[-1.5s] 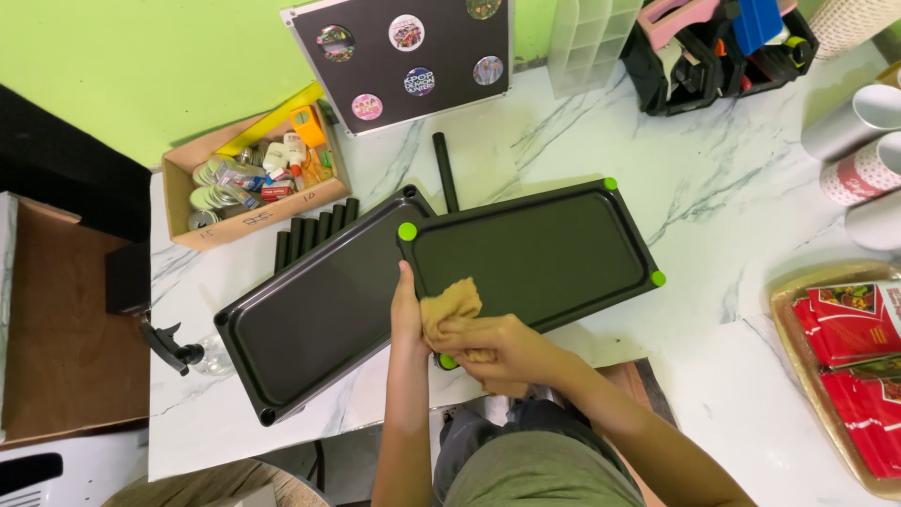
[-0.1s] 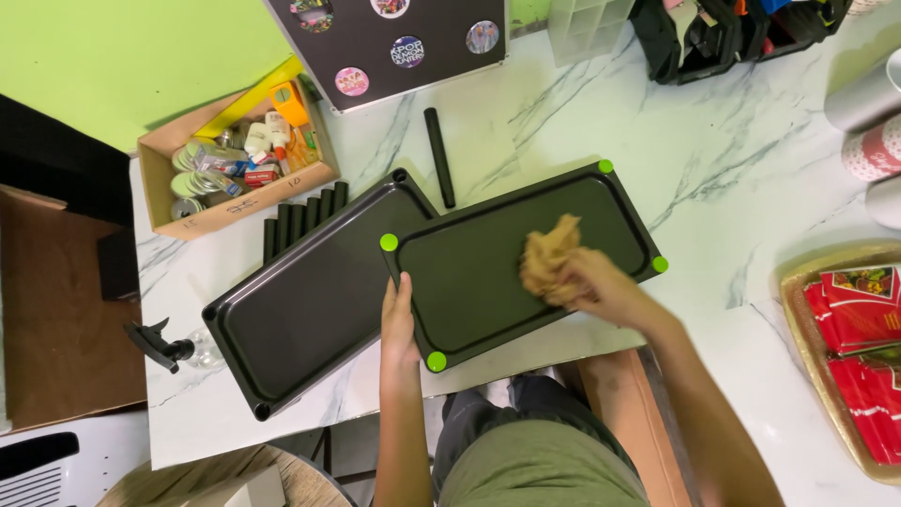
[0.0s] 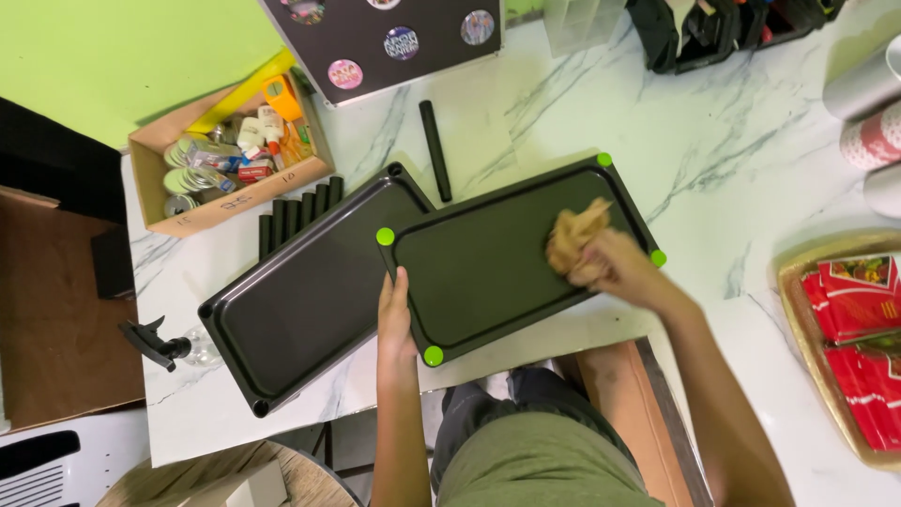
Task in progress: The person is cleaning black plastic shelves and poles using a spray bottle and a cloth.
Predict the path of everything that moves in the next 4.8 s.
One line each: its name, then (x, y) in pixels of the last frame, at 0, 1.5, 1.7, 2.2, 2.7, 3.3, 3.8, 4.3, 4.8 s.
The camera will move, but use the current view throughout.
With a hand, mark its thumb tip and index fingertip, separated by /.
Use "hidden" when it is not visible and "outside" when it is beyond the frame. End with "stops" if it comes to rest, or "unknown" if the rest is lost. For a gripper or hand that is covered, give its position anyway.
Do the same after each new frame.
tan cleaning cloth: (576, 238) (427, 257) (426, 250) (552, 211) (574, 188) (608, 248) (641, 266) (667, 317) (666, 404)
black shelf tray with green corner caps: (518, 256) (518, 255) (520, 250) (519, 249) (514, 249) (508, 252) (529, 251) (629, 284) (594, 317)
left hand: (399, 274)/(409, 260) (396, 263)/(412, 251) (396, 263)/(413, 252) (415, 271)/(417, 258) (415, 277)/(401, 257) (403, 269)/(395, 255) (431, 279)/(410, 257) (513, 346)/(526, 336) (472, 357)/(498, 337)
right hand: (597, 284)/(589, 259) (428, 322)/(408, 274) (420, 301)/(404, 253) (546, 224)/(550, 183) (574, 169)/(581, 142) (619, 235)/(643, 183) (642, 257)/(677, 206) (693, 296)/(700, 265) (654, 405)/(666, 376)

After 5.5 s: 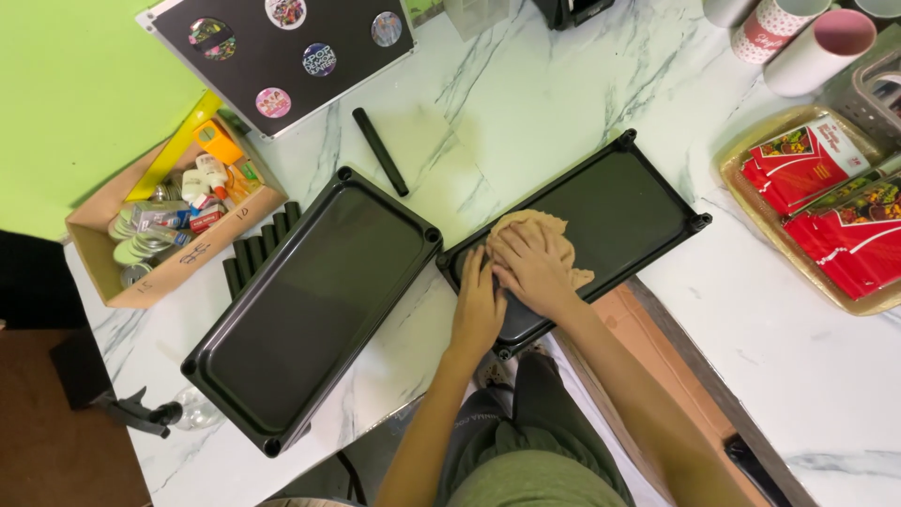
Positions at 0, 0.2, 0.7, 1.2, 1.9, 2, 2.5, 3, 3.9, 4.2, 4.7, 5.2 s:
tan cleaning cloth: (539, 242) (548, 226) (598, 167) (602, 185) (505, 241) (503, 244) (499, 259) (505, 298) (587, 191) (492, 260) (498, 292) (525, 288)
left hand: (500, 290)/(492, 257) (510, 281)/(483, 247) (513, 282)/(485, 248) (514, 283)/(489, 248) (491, 286)/(458, 256) (488, 283)/(455, 254) (452, 267)/(459, 255) (457, 266)/(466, 263) (462, 280)/(471, 260) (467, 274)/(466, 258) (464, 273)/(469, 260) (471, 271)/(462, 255)
right hand: (498, 266)/(500, 232) (513, 241)/(511, 215) (591, 151)/(594, 150) (560, 185)/(567, 172) (463, 272)/(451, 248) (465, 273)/(456, 247) (472, 288)/(466, 287) (504, 342)/(501, 344) (576, 205)/(581, 184) (483, 298)/(477, 267) (525, 340)/(481, 301) (537, 336)/(517, 289)

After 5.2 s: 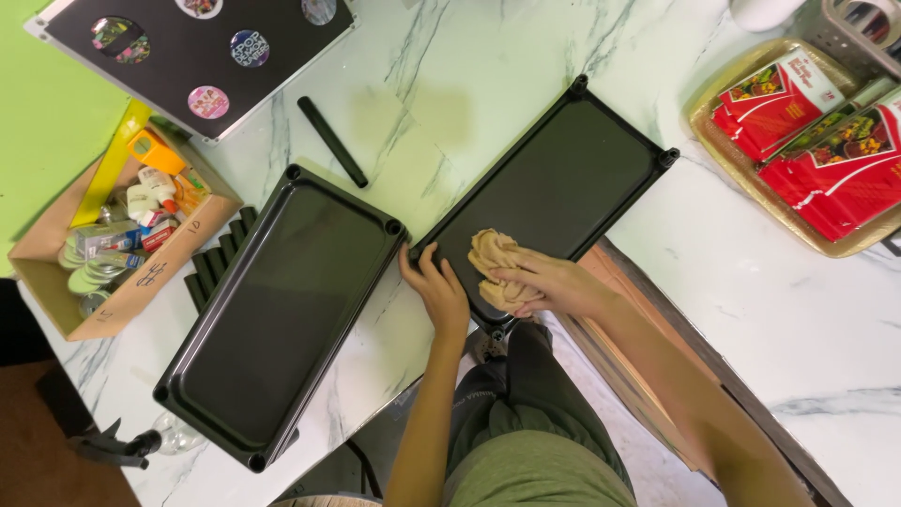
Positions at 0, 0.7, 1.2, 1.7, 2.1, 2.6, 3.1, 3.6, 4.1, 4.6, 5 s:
tan cleaning cloth: (501, 270) (541, 270) (636, 165) (611, 139) (572, 111) (560, 82) (649, 145) (657, 150) (465, 231) (444, 245) (485, 307)
left hand: (445, 259)/(433, 244) (541, 263)/(524, 221) (550, 268)/(540, 221) (571, 265)/(545, 187) (568, 264)/(536, 182) (570, 265)/(535, 188) (569, 262)/(531, 187) (571, 258)/(533, 184) (444, 262)/(437, 251) (441, 300)/(416, 288) (444, 292)/(417, 279)
right hand: (520, 318)/(493, 273) (565, 302)/(531, 258) (639, 210)/(637, 171) (605, 157)/(625, 113) (562, 123)/(591, 83) (561, 93)/(567, 71) (652, 143)/(671, 108) (663, 142)/(680, 136) (474, 240)/(467, 191) (419, 277)/(417, 263) (512, 351)/(482, 346)

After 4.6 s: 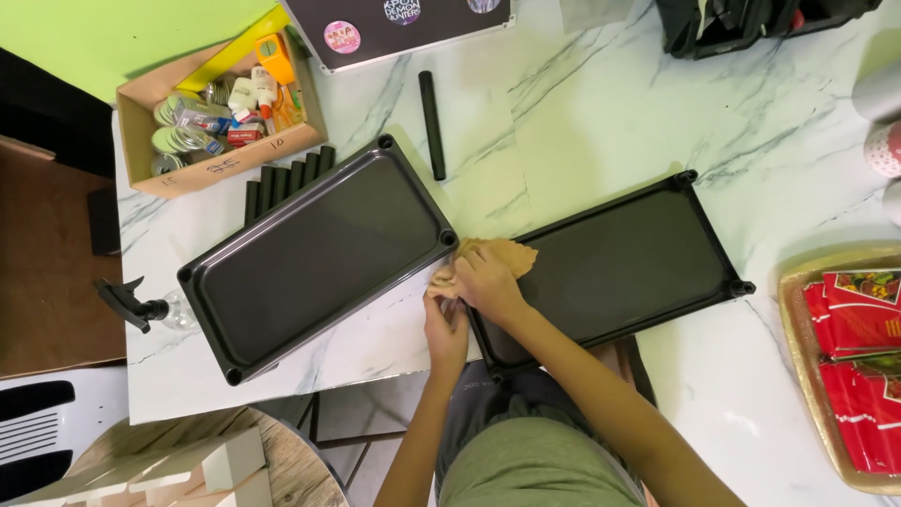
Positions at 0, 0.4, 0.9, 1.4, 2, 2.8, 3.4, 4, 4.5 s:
tan cleaning cloth: (490, 263) (499, 338) (509, 315) (696, 215) (724, 240) (603, 188) (504, 181) (468, 174) (442, 189)
black shelf tray with green corner caps: (598, 275) (599, 267) (595, 273) (589, 282) (582, 292) (463, 354) (347, 283) (321, 269) (315, 272)
left hand: (461, 308)/(444, 286) (468, 303)/(450, 279) (468, 306)/(452, 279) (467, 305)/(441, 269) (464, 289)/(473, 276) outside (217, 409)/(218, 394) (205, 387)/(213, 375) (210, 389)/(212, 378)
right hand: (454, 280)/(459, 268) (503, 390)/(480, 372) (513, 323)/(502, 299) (718, 224)/(726, 213) (723, 230)/(744, 223) (645, 186)/(603, 211) (489, 212)/(486, 198) (456, 201)/(469, 205) (450, 212)/(445, 188)

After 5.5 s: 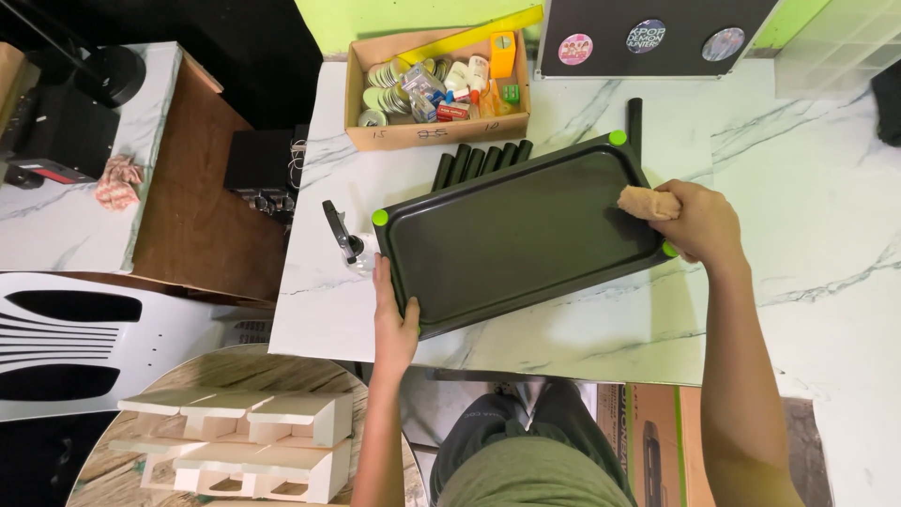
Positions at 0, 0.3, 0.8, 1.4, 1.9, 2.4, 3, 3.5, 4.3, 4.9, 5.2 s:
tan cleaning cloth: (648, 204) (672, 200) (695, 247) outside (780, 349) (877, 334) outside (680, 278) (372, 336) (318, 311) (295, 289)
black shelf tray with green corner caps: (521, 237) (520, 236) (523, 267) (678, 309) (715, 230) (751, 238) (772, 252) stops
plain black shelf tray: hidden hidden (523, 348) (686, 380) hidden hidden hidden hidden (731, 251) stops
clear spray bottle with black trigger: hidden hidden (366, 233) (366, 233) (366, 233) (366, 233) (366, 233) (366, 233) (366, 233) (346, 277) (372, 295)
left hand: (410, 302)/(382, 258) (413, 301)/(387, 267) (411, 333)/(395, 284) (566, 304)/(562, 281) (677, 302)/(645, 276) (778, 376)/(776, 375) (762, 298)/(772, 285) (613, 288)/(629, 268) (317, 331)/(332, 318) (223, 269)/(249, 259) (206, 235)/(232, 225)
right hand: (654, 222)/(659, 200) (650, 210)/(665, 198) (671, 257)/(659, 239) outside (769, 339)/(753, 326) (838, 335)/(842, 344) outside (705, 285)/(689, 246) (385, 255)/(392, 206) (336, 285)/(309, 277) (353, 298)/(345, 291)

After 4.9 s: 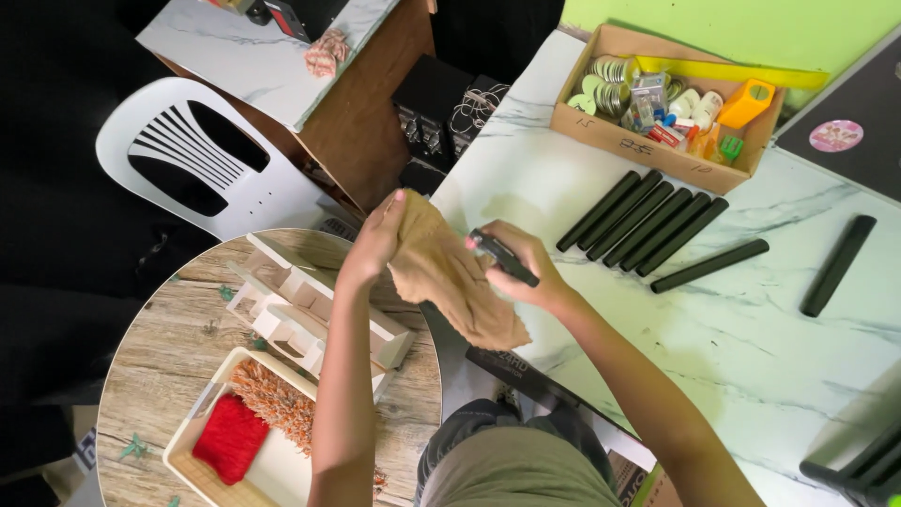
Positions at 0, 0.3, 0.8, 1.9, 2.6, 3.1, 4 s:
tan cleaning cloth: (448, 275) (447, 246) (423, 159) (455, 95) (468, 105) (607, 80) (646, 297)
clear spray bottle with black trigger: (507, 265) (512, 292) (519, 304) (521, 263) (527, 207) stops
left hand: (398, 192)/(414, 193) (413, 157)/(425, 157) (379, 86)/(411, 79) (394, 46)/(407, 45) (410, 58)/(432, 37) (546, 31)/outside (535, 263)/(520, 265)
right hand: (493, 267)/(474, 245) (497, 287)/(494, 276) (507, 303)/(494, 279) (510, 252)/(507, 241) (507, 195)/(527, 169) (548, 229)/(589, 172) (651, 282)/(633, 255)

